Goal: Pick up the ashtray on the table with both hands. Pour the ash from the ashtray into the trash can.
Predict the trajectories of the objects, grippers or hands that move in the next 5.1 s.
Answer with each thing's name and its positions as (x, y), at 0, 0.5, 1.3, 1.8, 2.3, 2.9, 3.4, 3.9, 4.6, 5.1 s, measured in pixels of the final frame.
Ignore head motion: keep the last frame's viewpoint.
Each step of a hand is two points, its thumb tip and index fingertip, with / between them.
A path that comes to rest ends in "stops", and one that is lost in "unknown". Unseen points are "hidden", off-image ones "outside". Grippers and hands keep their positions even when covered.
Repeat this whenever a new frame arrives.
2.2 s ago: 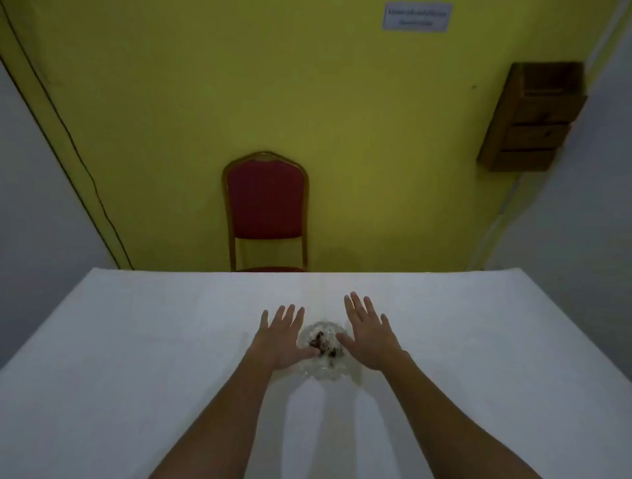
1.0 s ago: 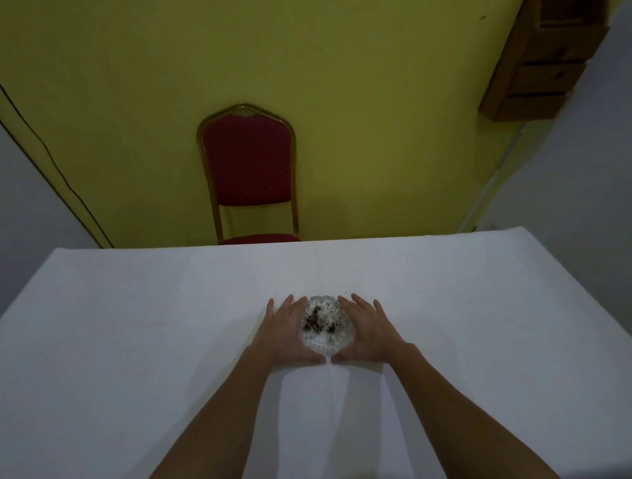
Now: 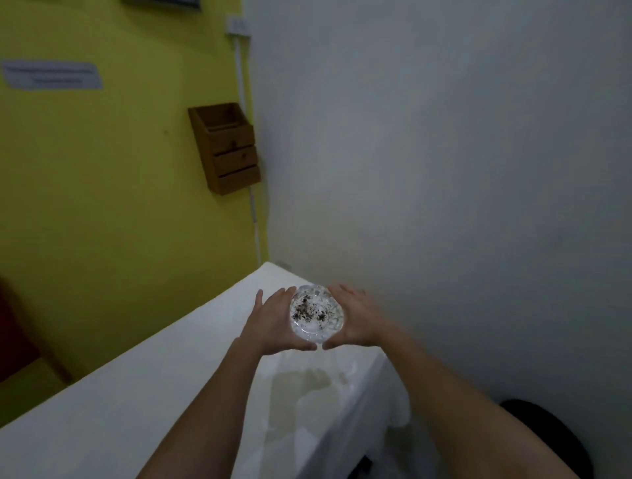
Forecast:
clear glass ashtray: (316, 313) (476, 316) (576, 332) (563, 384) (542, 431) (544, 434) (548, 442) (568, 455) (550, 474) (548, 466)
left hand: (318, 345)/(297, 285) (479, 345)/(455, 287) (565, 350)/(564, 307) (554, 401)/(554, 363) (535, 444)/(539, 408) (536, 447)/(542, 409) (541, 458)/(542, 413) (521, 457)/(505, 417) (521, 464)/(502, 417) (520, 465)/(502, 416)
right hand: (321, 345)/(329, 282) (478, 346)/(488, 291) (566, 354)/(603, 323) (561, 404)/(584, 376) (534, 447)/(566, 424) (546, 448)/(563, 433) (553, 451)/(557, 444) (582, 465)/(585, 456) (561, 476)/(560, 473) (557, 466)/(558, 467)

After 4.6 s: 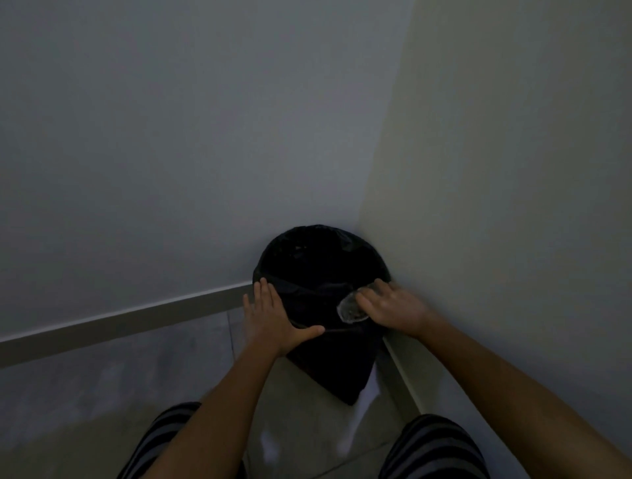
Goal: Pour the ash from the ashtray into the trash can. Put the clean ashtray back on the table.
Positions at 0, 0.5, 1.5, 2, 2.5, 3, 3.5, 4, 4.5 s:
clear glass ashtray: (355, 306) (350, 299) (351, 304) (364, 311) (348, 293) (357, 263) (346, 247) (304, 3) hidden
left hand: (325, 329)/(269, 281) (325, 331)/(269, 280) (328, 331)/(269, 282) (331, 330)/(271, 282) (329, 331)/(269, 283) (356, 300)/(323, 235) (352, 282)/(319, 224) (321, 48)/outside unknown
right hand: (366, 297)/(362, 292) (359, 288)/(357, 287) (359, 297)/(357, 293) (373, 302)/(374, 299) (373, 300)/(370, 297) (364, 258)/(372, 258) (361, 273)/(364, 214) (338, 50)/outside unknown

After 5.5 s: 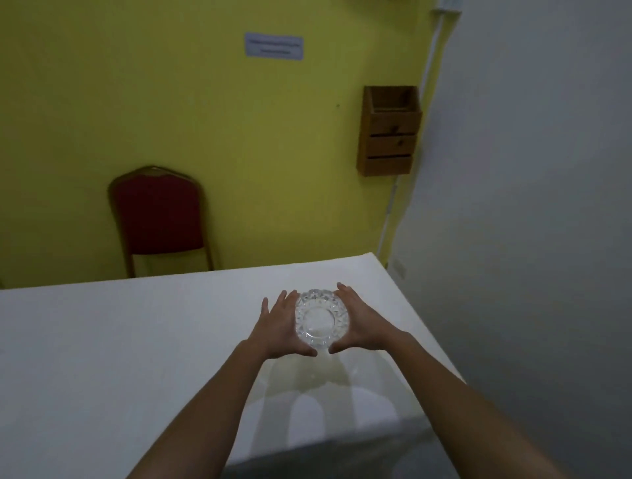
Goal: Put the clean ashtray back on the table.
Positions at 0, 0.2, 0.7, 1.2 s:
clear glass ashtray: (321, 318) (264, 316) (183, 329) (180, 336)
left hand: (320, 350)/(297, 288) (262, 347)/(243, 288) (180, 355)/(169, 305) (172, 365)/(166, 312)
right hand: (325, 349)/(335, 287) (266, 344)/(278, 286) (183, 352)/(201, 299) (177, 362)/(196, 313)

